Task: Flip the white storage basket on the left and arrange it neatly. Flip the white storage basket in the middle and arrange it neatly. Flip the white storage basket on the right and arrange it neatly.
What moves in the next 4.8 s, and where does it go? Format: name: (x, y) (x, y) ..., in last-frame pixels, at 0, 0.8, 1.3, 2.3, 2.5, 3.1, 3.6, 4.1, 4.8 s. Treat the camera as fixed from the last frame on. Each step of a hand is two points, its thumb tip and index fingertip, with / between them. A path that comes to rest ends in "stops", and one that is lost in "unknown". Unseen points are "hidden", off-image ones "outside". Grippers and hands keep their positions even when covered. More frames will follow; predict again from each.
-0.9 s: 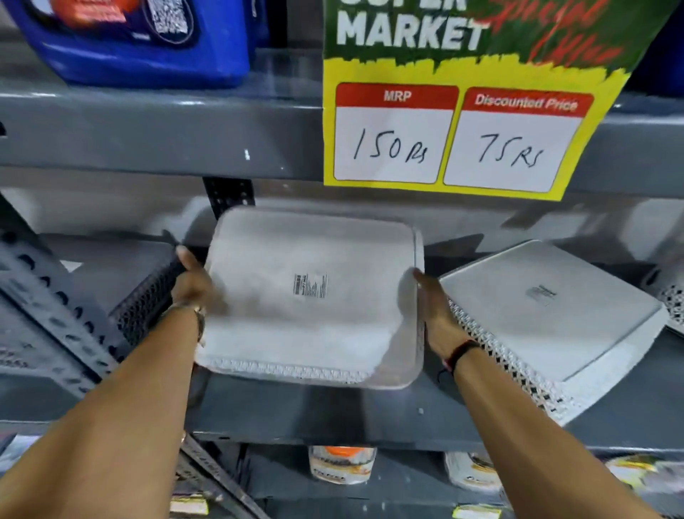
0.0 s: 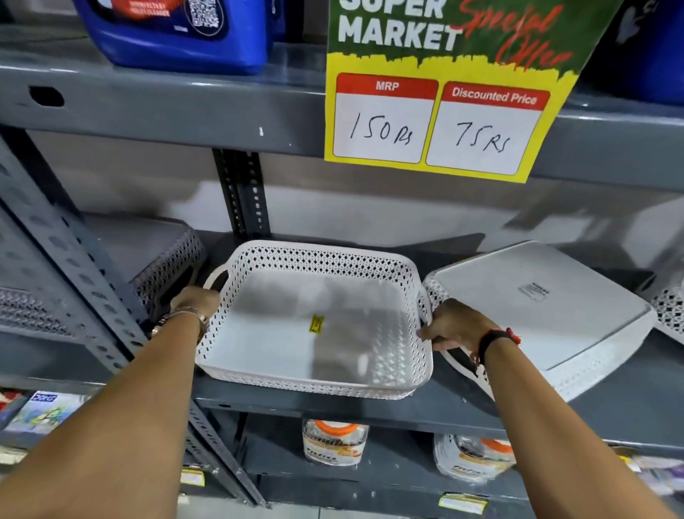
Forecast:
white perforated storage basket: (316, 319) (286, 317) stops
white perforated storage basket: (540, 316) (530, 326) (526, 323) (535, 340) (536, 343) (512, 334) stops
white perforated storage basket: (668, 303) (668, 303) (668, 303) (668, 303) (668, 303) outside outside outside outside
left hand: (222, 286)/(205, 307) (445, 263)/(447, 281) (464, 289)/(452, 312) (440, 302)/(450, 312) (445, 302)/(436, 308) (667, 267)/(631, 269) outside/(655, 270) (672, 237)/(673, 267) outside
right hand: (419, 334)/(425, 332) (592, 267)/(593, 274) (608, 271)/(589, 286) (666, 343)/(658, 345) (674, 346)/(664, 347) outside outside outside outside

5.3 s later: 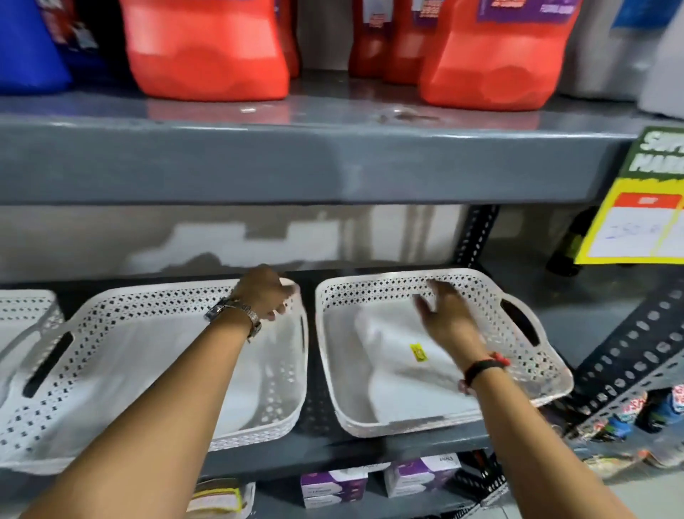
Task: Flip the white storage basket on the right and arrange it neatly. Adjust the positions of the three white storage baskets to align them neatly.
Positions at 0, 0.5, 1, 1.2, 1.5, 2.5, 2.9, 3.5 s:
white perforated storage basket: (19, 326) (19, 326) outside outside outside outside outside outside
white perforated storage basket: (160, 369) (198, 367) (197, 368) (198, 367) (207, 345) (198, 366) stops
white perforated storage basket: (433, 349) (433, 349) (425, 348) (425, 348) (422, 332) (433, 346) stops
left hand: (282, 284)/(271, 302) (49, 347)/(16, 348) (50, 342)/(54, 316) (45, 349)/(59, 308) (65, 328)/(77, 294) (37, 354)/(58, 314) (39, 357)/(62, 317) (36, 357)/(58, 321)
right hand: (404, 299)/(420, 284) (295, 323)/(316, 305) (299, 330)/(306, 300) (307, 333)/(304, 296) (307, 313)/(308, 285) (309, 337)/(305, 300) (311, 340)/(308, 303) (308, 339)/(306, 306)

